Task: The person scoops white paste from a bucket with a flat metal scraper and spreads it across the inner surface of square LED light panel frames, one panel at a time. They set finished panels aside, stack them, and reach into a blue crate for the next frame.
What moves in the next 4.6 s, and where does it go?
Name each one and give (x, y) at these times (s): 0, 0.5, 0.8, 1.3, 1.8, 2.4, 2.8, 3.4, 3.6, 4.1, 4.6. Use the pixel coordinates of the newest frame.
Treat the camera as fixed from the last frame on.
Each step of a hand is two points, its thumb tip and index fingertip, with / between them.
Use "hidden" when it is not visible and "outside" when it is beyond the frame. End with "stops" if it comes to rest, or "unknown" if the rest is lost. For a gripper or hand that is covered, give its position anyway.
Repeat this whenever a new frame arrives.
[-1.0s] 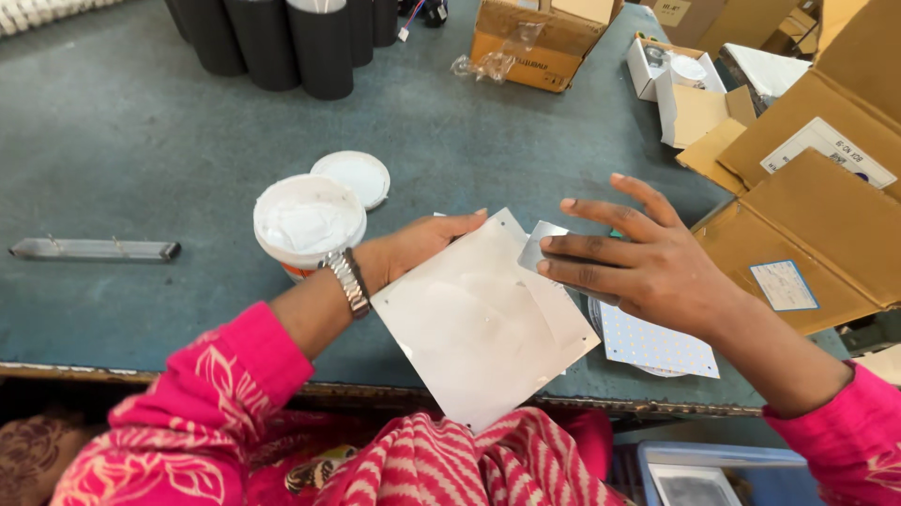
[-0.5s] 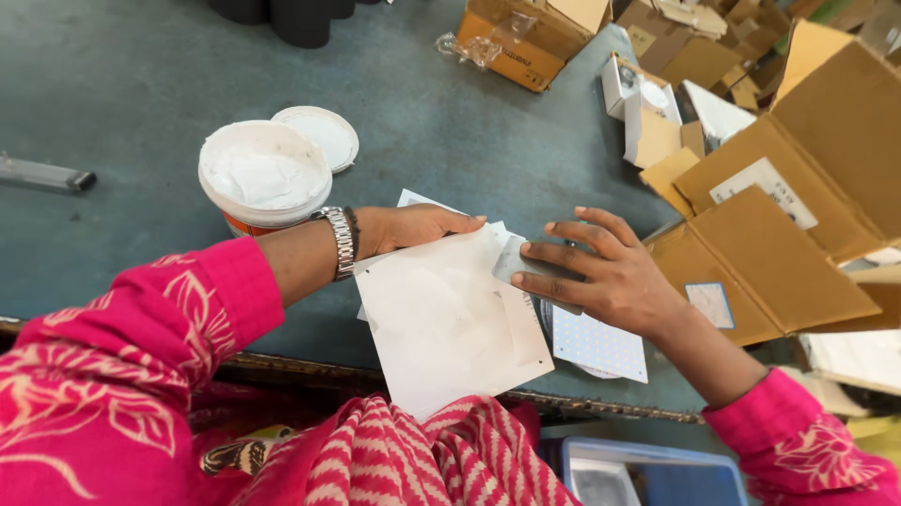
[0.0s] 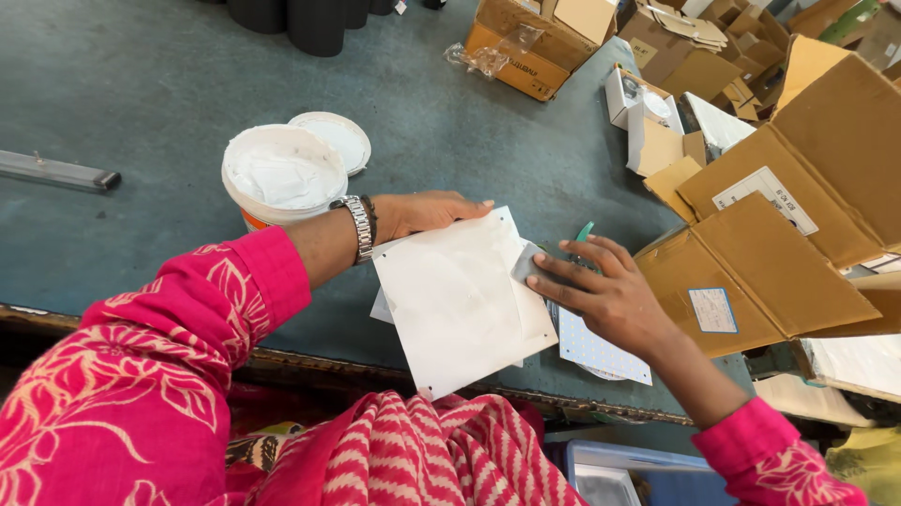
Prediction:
square LED board with white back: (462, 302) (468, 269) (485, 261) (457, 238) (454, 231) (462, 252) (468, 259) (494, 270) (505, 274) (528, 278) (479, 264)
flat metal scraper: (538, 267) (559, 274) (559, 228) (538, 253) (571, 284) (572, 289) (605, 321) (619, 289) (628, 279) (626, 281) (584, 278)
left hand: (490, 205)/(494, 242) (493, 179)/(494, 213) (510, 171)/(513, 202) (481, 148)/(482, 180) (452, 139)/(461, 172) (461, 158)/(471, 190) (448, 169)/(466, 197) (442, 218)/(469, 231) (457, 235)/(478, 247) (457, 289)/(489, 279) (387, 280)/(430, 281)
right hand: (578, 289)/(529, 277) (597, 301)/(555, 281) (591, 256)/(565, 233) (556, 278)/(536, 257) (595, 307)/(570, 283) (583, 311)/(572, 290) (612, 338)/(610, 316) (642, 311)/(618, 281) (656, 305)/(633, 271) (642, 309)/(626, 269) (600, 301)/(582, 265)

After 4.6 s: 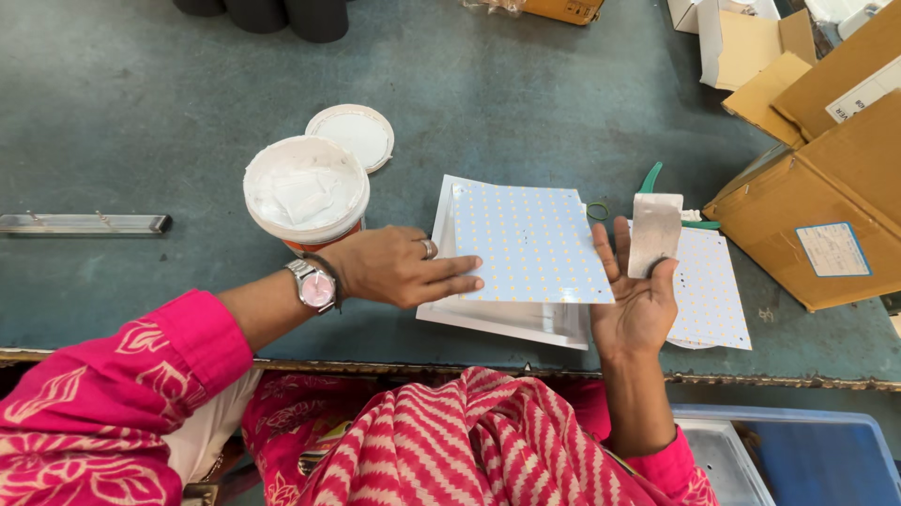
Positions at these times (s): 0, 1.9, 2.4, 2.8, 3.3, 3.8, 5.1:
square LED board with white back: (527, 245) (495, 232) (495, 232) (495, 232) (495, 232) (495, 232) (557, 120)
flat metal scraper: (655, 236) hidden hidden hidden (625, 303) (648, 346) outside
white square light panel frame: (507, 263) (507, 263) (507, 263) (507, 263) (507, 263) (507, 263) (536, 114)
left hand: (431, 278)/(475, 274) (520, 271)/(524, 235) (528, 286)/(537, 256) (544, 310)/(527, 246) (535, 329)/(536, 263) (502, 354)/(498, 337) (524, 213)/(523, 181)

